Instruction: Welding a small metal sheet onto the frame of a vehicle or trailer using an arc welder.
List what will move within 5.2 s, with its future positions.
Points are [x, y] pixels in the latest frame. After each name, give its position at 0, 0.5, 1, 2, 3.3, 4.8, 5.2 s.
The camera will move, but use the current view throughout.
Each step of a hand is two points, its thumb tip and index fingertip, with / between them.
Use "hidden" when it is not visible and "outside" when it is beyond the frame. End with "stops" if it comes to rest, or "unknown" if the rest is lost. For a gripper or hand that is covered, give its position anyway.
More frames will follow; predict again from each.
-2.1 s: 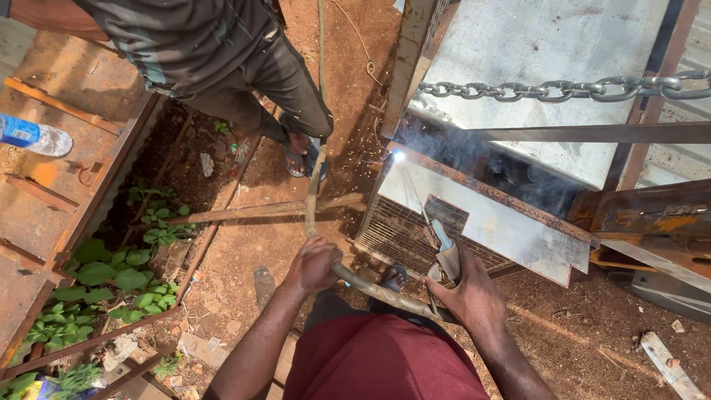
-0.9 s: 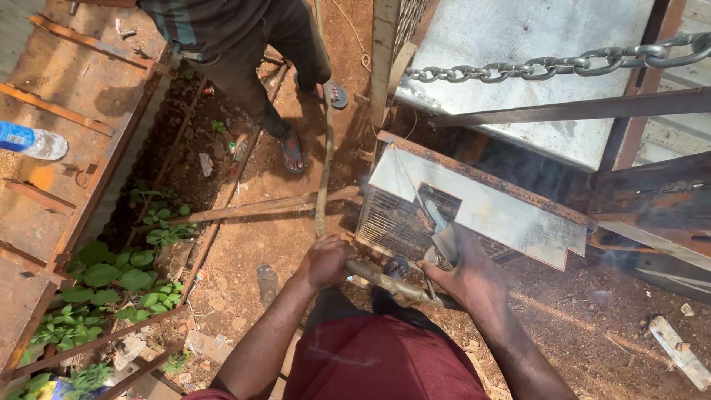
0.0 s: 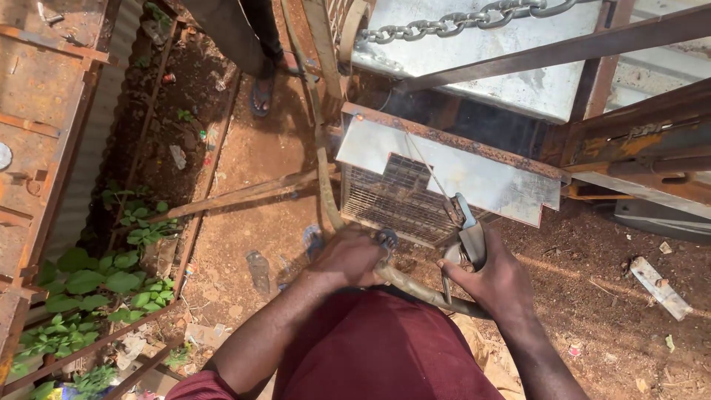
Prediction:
welding electrode holder with rod: [470, 236] [466, 231] [463, 224] [479, 238] [481, 234] [494, 227] [496, 225]
left hand: [378, 281]/[375, 263] [378, 275]/[378, 266] [385, 268]/[371, 263] [388, 276]/[388, 260] [388, 271]/[393, 258] [403, 271]/[387, 266] [398, 272]/[389, 262]
right hand: [442, 263]/[478, 235] [441, 258]/[478, 222] [438, 252]/[474, 220] [447, 267]/[493, 230] [448, 257]/[488, 231] [464, 248]/[517, 217] [466, 247]/[505, 222]

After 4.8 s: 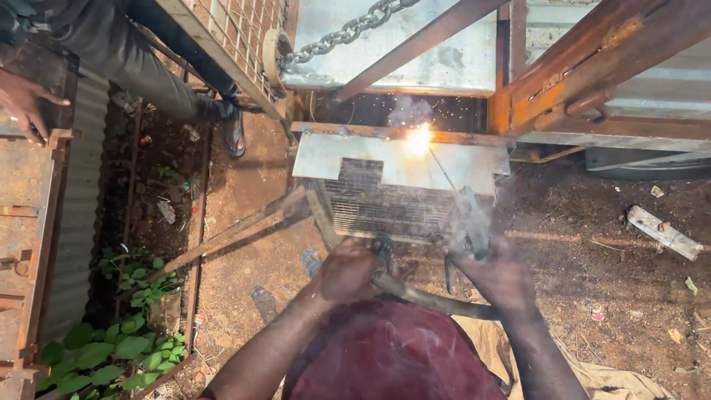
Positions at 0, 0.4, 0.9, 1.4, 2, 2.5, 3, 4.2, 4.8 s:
welding electrode holder with rod: [473, 228] [474, 225] [479, 220] [485, 221] [497, 221] [498, 229] [496, 224] [507, 233] [511, 240]
left hand: [392, 282]/[375, 280] [388, 285]/[378, 276] [389, 281]/[379, 273] [387, 280]/[383, 275] [388, 286]/[393, 267] [392, 290]/[395, 274] [386, 286]/[392, 274] [377, 282]/[374, 272] [379, 285]/[369, 273]
right hand: [447, 252]/[494, 215] [447, 249]/[483, 221] [451, 245]/[488, 223] [456, 244]/[500, 209] [470, 242]/[499, 229] [469, 249]/[505, 231] [467, 241]/[505, 225] [468, 254]/[518, 236] [470, 254]/[515, 241]

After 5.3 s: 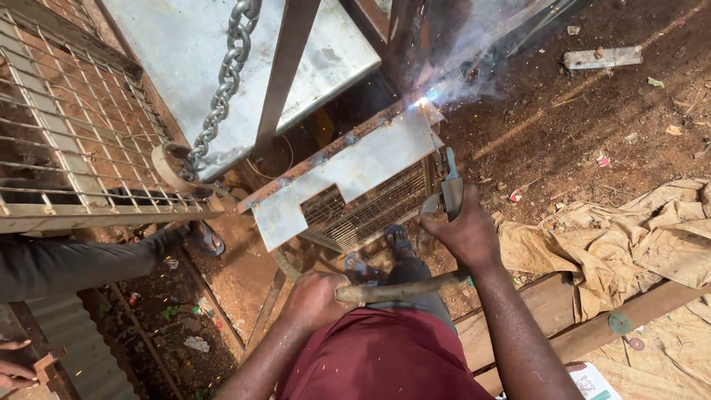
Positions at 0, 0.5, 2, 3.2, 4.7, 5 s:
welding electrode holder with rod: [451, 191] [457, 184] [456, 182] [444, 177] [490, 270] [399, 330]
thick welding cable: [349, 293] [346, 294] [344, 294] [345, 293] [343, 303] [316, 338]
left hand: [358, 304]/[347, 289] [354, 302]/[344, 291] [355, 308]/[343, 292] [354, 304]/[343, 293] [346, 311]/[337, 304] [326, 357]/[316, 344]
right hand: [421, 219]/[461, 187] [422, 211]/[464, 179] [421, 208]/[459, 181] [411, 206]/[457, 167] [483, 267]/[493, 239] [391, 357]/[387, 278]

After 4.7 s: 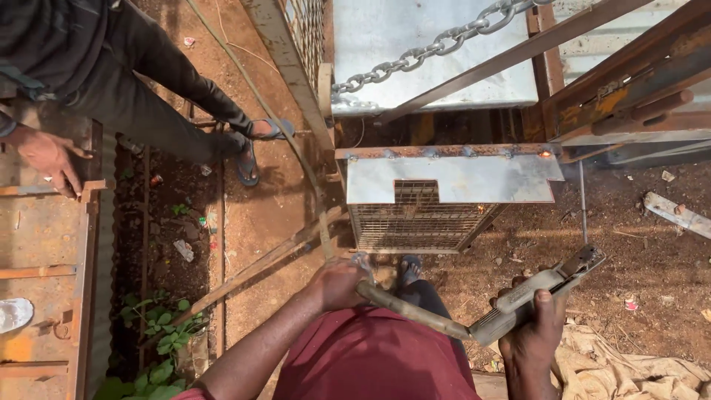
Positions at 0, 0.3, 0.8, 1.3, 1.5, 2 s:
welding electrode holder with rod: [535, 294] [461, 304] [252, 321] [125, 266] [108, 230] outside
thick welding cable: [371, 292] [343, 311] [258, 223] [224, 249] [213, 236] [205, 232]
left hand: [371, 300]/[364, 291] [347, 332]/[339, 317] [286, 329]/[284, 300] [178, 265]/[165, 251] [157, 230]/[122, 230] [121, 182]/[94, 176]
right hand: [533, 287]/[543, 270] [451, 322]/[457, 260] [266, 335]/[243, 274] [383, 252]/[377, 231] [393, 246]/[388, 226] [360, 271]/[363, 262]

